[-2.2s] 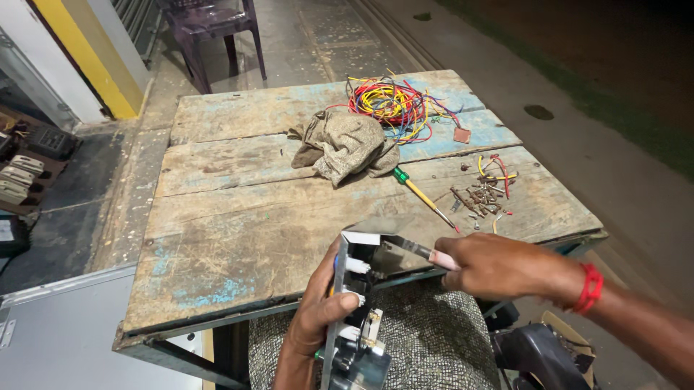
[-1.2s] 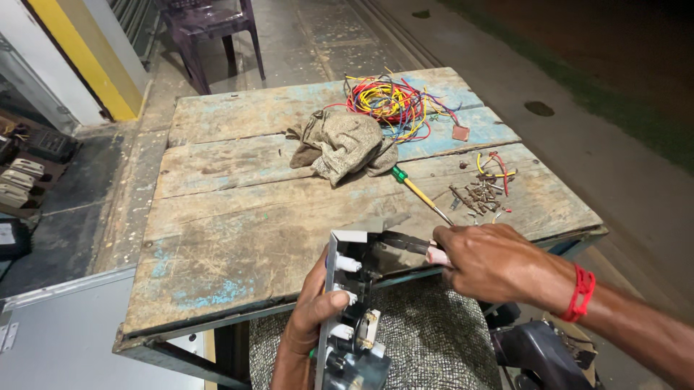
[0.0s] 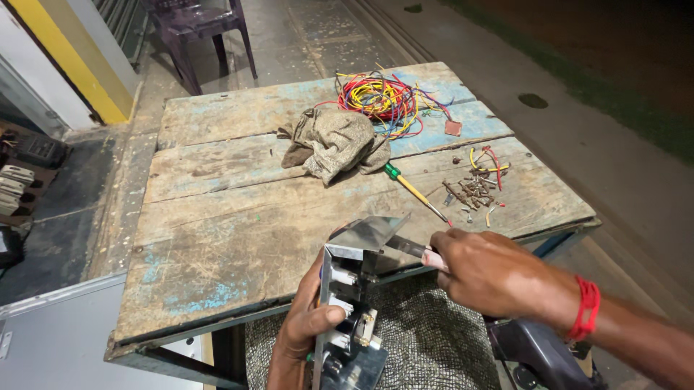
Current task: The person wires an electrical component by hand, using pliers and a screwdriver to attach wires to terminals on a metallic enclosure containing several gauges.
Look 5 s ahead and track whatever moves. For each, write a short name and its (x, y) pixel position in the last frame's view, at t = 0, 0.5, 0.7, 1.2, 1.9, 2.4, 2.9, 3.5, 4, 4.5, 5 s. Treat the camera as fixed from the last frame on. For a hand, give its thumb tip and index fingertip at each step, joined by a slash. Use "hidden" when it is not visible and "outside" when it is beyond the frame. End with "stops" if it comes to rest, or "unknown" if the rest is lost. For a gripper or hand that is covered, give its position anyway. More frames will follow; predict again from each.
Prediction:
metal panel with two gauges and colored lights: (346, 312) (347, 314) (349, 315) (339, 247) (283, 234) (272, 241) (284, 244) (290, 233) (293, 227) (282, 186) (279, 196)
pink-handled pliers: (429, 258) (430, 262) (447, 277) (413, 229) (408, 220) (396, 217) stops
green-handled screwdriver: (413, 191) (413, 191) (413, 191) (413, 191) (413, 191) (413, 191) (413, 191) (413, 191) (413, 191) (413, 191) (400, 172)
left hand: (340, 308)/(353, 237) (341, 308)/(353, 235) (345, 309)/(353, 234) (365, 291)/(331, 170) (320, 276)/(312, 191) (239, 262)/(198, 234) (264, 276)/(187, 223) (265, 262)/(204, 217) (273, 253)/(224, 211) (287, 220)/(235, 171) (293, 223)/(292, 162)
right hand: (442, 273)/(446, 259) (438, 284)/(449, 275) (442, 294)/(433, 293) (425, 247)/(436, 234) (347, 221)/(348, 204) (338, 230)/(335, 209) (339, 243)/(348, 206) (338, 231)/(347, 208) (337, 229)/(349, 202) (354, 210)/(360, 179) (405, 185)/(411, 179)

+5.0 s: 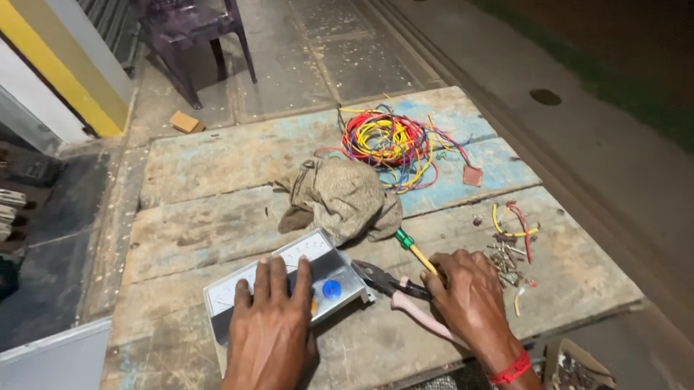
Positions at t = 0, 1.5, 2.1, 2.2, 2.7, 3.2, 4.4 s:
metal panel with two gauges and colored lights: (284, 292) (306, 283) (313, 282) stops
green-handled screwdriver: (423, 258) (424, 265) (403, 268) stops
left hand: (299, 323)/(301, 253) (279, 289)/(277, 269) (283, 290)/(278, 268) (284, 290)/(277, 270) (276, 290)/(263, 274) stops
right hand: (428, 275)/(436, 266) (439, 269)/(433, 253) (369, 204)/(367, 185) (362, 208)/(358, 188) (416, 233)/(412, 227) (361, 192)/(357, 185) (375, 192)/(375, 180)

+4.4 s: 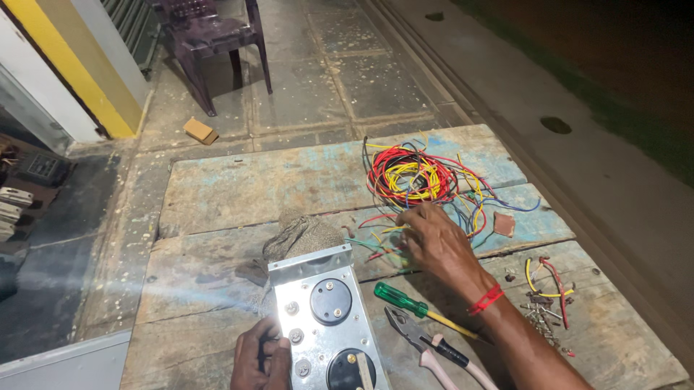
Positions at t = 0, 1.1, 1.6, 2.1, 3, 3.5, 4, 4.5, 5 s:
metal panel with two gauges and colored lights: (326, 330) (329, 331) (347, 326) stops
tangle of colored wires: (414, 191) (414, 197) (430, 201) stops
short green wire: hidden (432, 257) (462, 301) (488, 338) (451, 344) (464, 341) (530, 314) (454, 278) (454, 278)
left hand: (284, 341)/(270, 321) (288, 340)/(271, 317) (296, 347)/(272, 322) outside/(391, 387) (407, 383)/(401, 368) (385, 378)/(392, 353) (404, 360)/(409, 338) (411, 337)/(420, 297) (387, 341)/(390, 327)
right hand: (404, 238)/(403, 223) (450, 237)/(445, 241) (509, 260)/(503, 260) (491, 307)/(481, 304) (453, 339)/(439, 329) (479, 325)/(458, 325) (534, 291)/(520, 292) (482, 234)/(488, 214) (443, 225)/(441, 221)

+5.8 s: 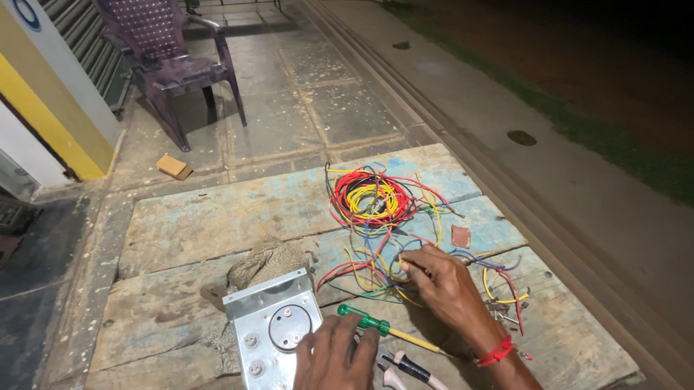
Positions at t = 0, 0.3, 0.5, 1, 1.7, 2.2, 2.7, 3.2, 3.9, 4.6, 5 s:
short green wire: hidden hidden hidden hidden hidden hidden (424, 265) (456, 269) (503, 280) (446, 331) hidden
left hand: (369, 353)/(370, 330) (381, 335)/(380, 280) (378, 314)/(381, 281) (337, 308)/(335, 298) (401, 354)/(407, 339) (382, 348)/(378, 325) (378, 328)/(356, 283) (374, 309)/(368, 293) (380, 321)/(380, 281) (414, 357)/(424, 349) (387, 352)/(391, 340)
right hand: (405, 266)/(402, 258) (401, 280)/(398, 270) (394, 304)/(403, 295) (534, 248)/(517, 261) (485, 303)/(469, 323) (420, 252)/(417, 244) (434, 237)/(437, 239) (476, 250)/(482, 268) (517, 275)/(513, 290) (470, 320)/(464, 327) (447, 333)/(438, 338)

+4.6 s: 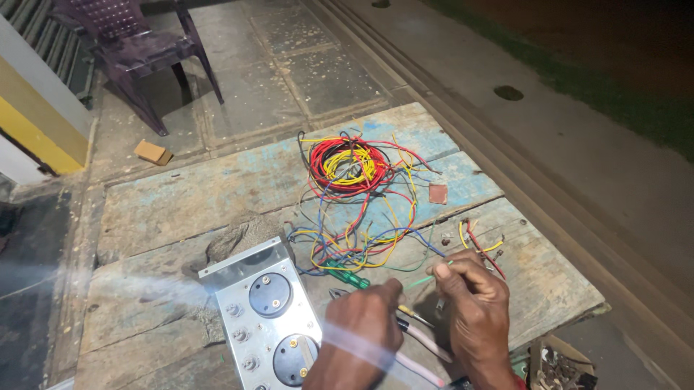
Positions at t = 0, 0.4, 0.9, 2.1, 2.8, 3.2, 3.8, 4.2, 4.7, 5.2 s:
pink-handled pliers: (403, 338) (403, 338) (387, 331) (365, 262) (354, 258) (359, 266) (328, 299) (324, 296) (314, 303) (316, 314)
short yellow wire: hidden hidden (408, 178) (416, 168) (413, 168) (444, 204) (374, 297) (376, 295) (366, 303) (360, 305)
left hand: (388, 310)/(397, 302) (362, 307)/(366, 297) (358, 300)/(354, 278) (348, 245)/(356, 243) (363, 277)/(368, 267) (381, 279)/(381, 276) (357, 288)/(353, 281) (356, 284)/(352, 277) (344, 287)/(341, 279) (330, 290)/(325, 284)
right hand: (441, 271)/(436, 277) (421, 285)/(414, 291) (398, 358)/(397, 318) (422, 173)/(427, 184) (423, 167)/(425, 167) (448, 211)/(447, 211) (391, 307)/(390, 304) (394, 300)/(392, 299) (409, 295)/(411, 314) (423, 293)/(417, 315)

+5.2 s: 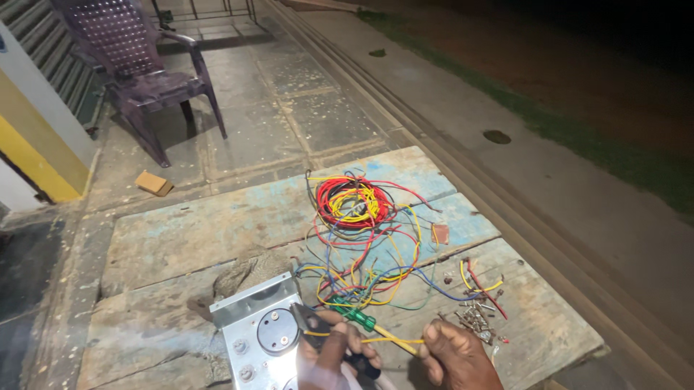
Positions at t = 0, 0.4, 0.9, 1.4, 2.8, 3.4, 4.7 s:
pink-handled pliers: (342, 347) (347, 357) (414, 384) (415, 389) outside outside outside
short yellow wire: (371, 340) (370, 340) (335, 321) (346, 346) (409, 389) outside (378, 383)
left hand: (341, 325)/(336, 319) (342, 333)/(337, 326) (305, 329)/(309, 315) (320, 342)/(328, 330) outside outside/(383, 372) (319, 328)/(336, 318)
right hand: (430, 329)/(425, 352) (383, 389)/(383, 367) outside/(386, 378) (398, 389)/(396, 381) outside/(418, 381) outside outside/(389, 386)

